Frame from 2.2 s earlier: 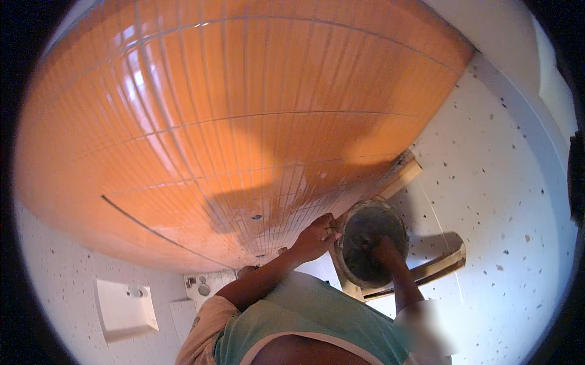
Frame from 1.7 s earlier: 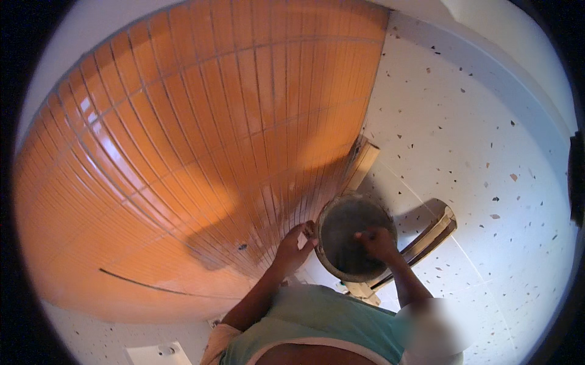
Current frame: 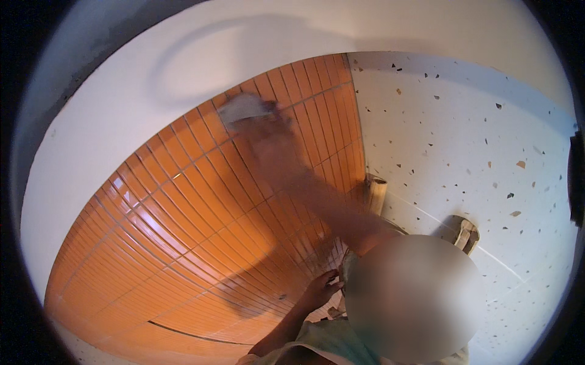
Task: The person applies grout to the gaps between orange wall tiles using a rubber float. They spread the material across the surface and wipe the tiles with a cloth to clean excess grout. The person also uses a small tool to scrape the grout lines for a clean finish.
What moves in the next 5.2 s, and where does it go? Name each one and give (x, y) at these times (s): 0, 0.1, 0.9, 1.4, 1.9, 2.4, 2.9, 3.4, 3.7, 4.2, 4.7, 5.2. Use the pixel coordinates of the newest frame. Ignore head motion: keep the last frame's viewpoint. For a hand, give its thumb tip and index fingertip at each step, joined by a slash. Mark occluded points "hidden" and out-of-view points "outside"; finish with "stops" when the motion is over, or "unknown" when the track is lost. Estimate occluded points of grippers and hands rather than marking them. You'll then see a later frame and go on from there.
grey wiping cloth: (245, 109) (311, 82) (306, 123) (183, 159) (130, 175) (198, 285) (128, 265) (90, 306) (155, 340) (120, 334) (100, 310) (168, 313)
left hand: (343, 282)/(341, 272) (343, 283)/(340, 274) (343, 291)/(340, 282) (340, 286)/(339, 272) (315, 293)/(308, 284) (232, 309)/(213, 302) (142, 266)/(126, 268) (96, 297)/(88, 300) (150, 333)/(147, 336) (122, 326)/(116, 328) (111, 309)/(102, 308) (176, 306)/(166, 308)
right hand: (257, 136)/(250, 113) (292, 107)/(295, 88) (290, 162)/(295, 145) (210, 202)/(188, 186) (158, 209)/(130, 198) (217, 288)/(201, 281) (171, 241)/(168, 210) (194, 192)/(185, 163) (187, 197)/(178, 161) (174, 220)/(168, 180) (184, 208)/(174, 176) (165, 221)/(150, 193)

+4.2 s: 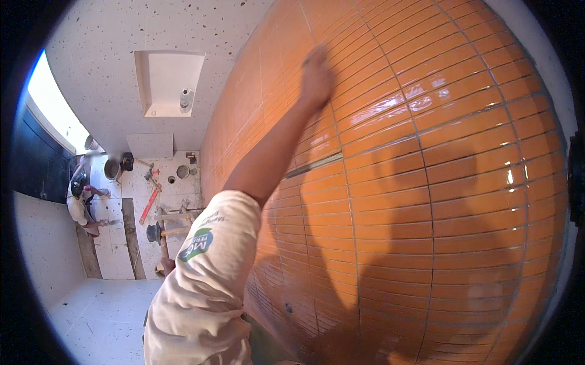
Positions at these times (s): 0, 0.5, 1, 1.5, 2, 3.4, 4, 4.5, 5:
grey wiping cloth: (315, 55) (380, 58) (343, 194) (276, 218) (309, 220) (444, 307) (388, 341) (348, 347) (353, 361)
left hand: (329, 70)/(326, 54) (377, 84)/(380, 61) (353, 225)/(353, 200) (283, 221)/(280, 206) (321, 246)/(327, 226) (411, 329)/(433, 327) (367, 343)/(385, 350) (330, 349)/(343, 360) (333, 361)/outside
right hand: outside outside (465, 341)/(490, 342) (468, 341)/(490, 348) (478, 358)/(500, 361) unknown

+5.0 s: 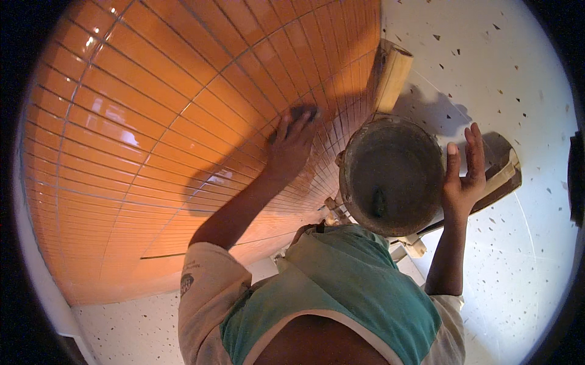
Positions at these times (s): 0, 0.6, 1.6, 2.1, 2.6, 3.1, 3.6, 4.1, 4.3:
grey wiping cloth: (296, 117) (297, 138) hidden hidden hidden hidden hidden hidden hidden
narrow metal scraper with green handle: (380, 201) (380, 201) (446, 184) (265, 152) (149, 268) (142, 270) (142, 271) (100, 277) (132, 287)
left hand: (306, 140)/(315, 118) (303, 156)/(311, 138) (409, 152)/(403, 145) (277, 151)/(309, 138) (156, 265)/(164, 261) (149, 269)/(155, 272) (150, 272)/(155, 275) (109, 275)/(114, 275) (136, 285)/(142, 285)
right hand: (454, 145)/(468, 129) (441, 162)/(454, 146) (463, 179)/(464, 161) (330, 166)/(325, 120) (145, 120)/(109, 85) (142, 120)/(103, 85) (140, 123)/(103, 73) (137, 130)/(99, 89) (134, 130)/(100, 84)

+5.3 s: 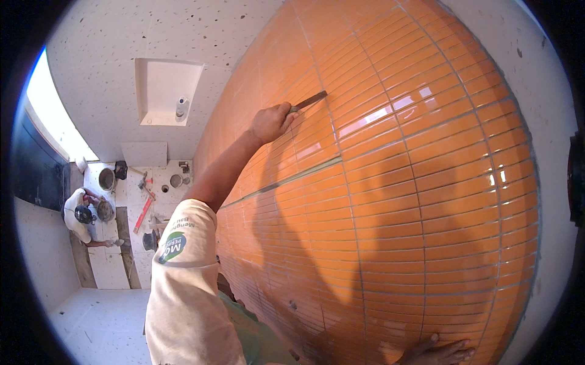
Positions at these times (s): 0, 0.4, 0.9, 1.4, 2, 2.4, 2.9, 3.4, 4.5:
narrow metal scraper with green handle: (304, 103) (377, 49) (306, 96) (304, 96) (387, 61) (307, 99) (306, 101) (308, 97) (312, 97)
left hand: (295, 115)/(287, 112) (365, 66)/(355, 60) (299, 107)/(289, 106) (295, 107)/(286, 105) (369, 82)/(359, 73) (302, 109)/(292, 108) (300, 113)/(290, 112) (298, 110)/(290, 107) (304, 110)/(296, 107)

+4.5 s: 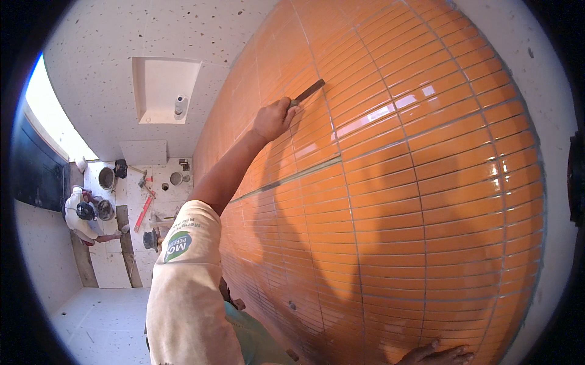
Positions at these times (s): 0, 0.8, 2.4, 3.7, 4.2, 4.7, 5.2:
narrow metal scraper with green handle: (304, 95) (307, 95) (303, 84) (301, 83) (307, 83) (292, 82) (301, 84)
left hand: (296, 109)/(288, 105) (306, 106)/(298, 104) (294, 95)/(285, 93) (293, 96)/(285, 94) (307, 91)/(297, 93) (289, 93)/(280, 94) (293, 96)/(285, 94)

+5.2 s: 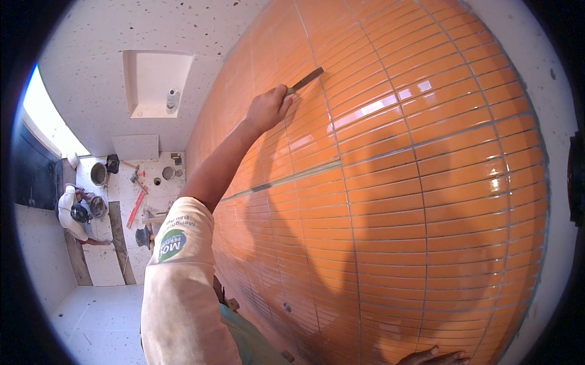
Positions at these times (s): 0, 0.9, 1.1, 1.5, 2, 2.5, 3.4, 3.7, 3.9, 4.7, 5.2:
narrow metal scraper with green handle: (302, 83) (312, 71) (310, 88) (273, 79) (300, 77) (296, 76) (295, 79) (299, 78) (297, 78) (293, 88) (294, 80)
left hand: (292, 97)/(284, 94) (311, 86)/(303, 82) (301, 101)/(294, 95) (268, 91)/(259, 89) (291, 91)/(283, 87) (290, 88)/(280, 85) (291, 92)/(282, 94) (295, 91)/(284, 90) (292, 91)/(281, 89) (290, 102)/(280, 101) (290, 93)/(279, 92)

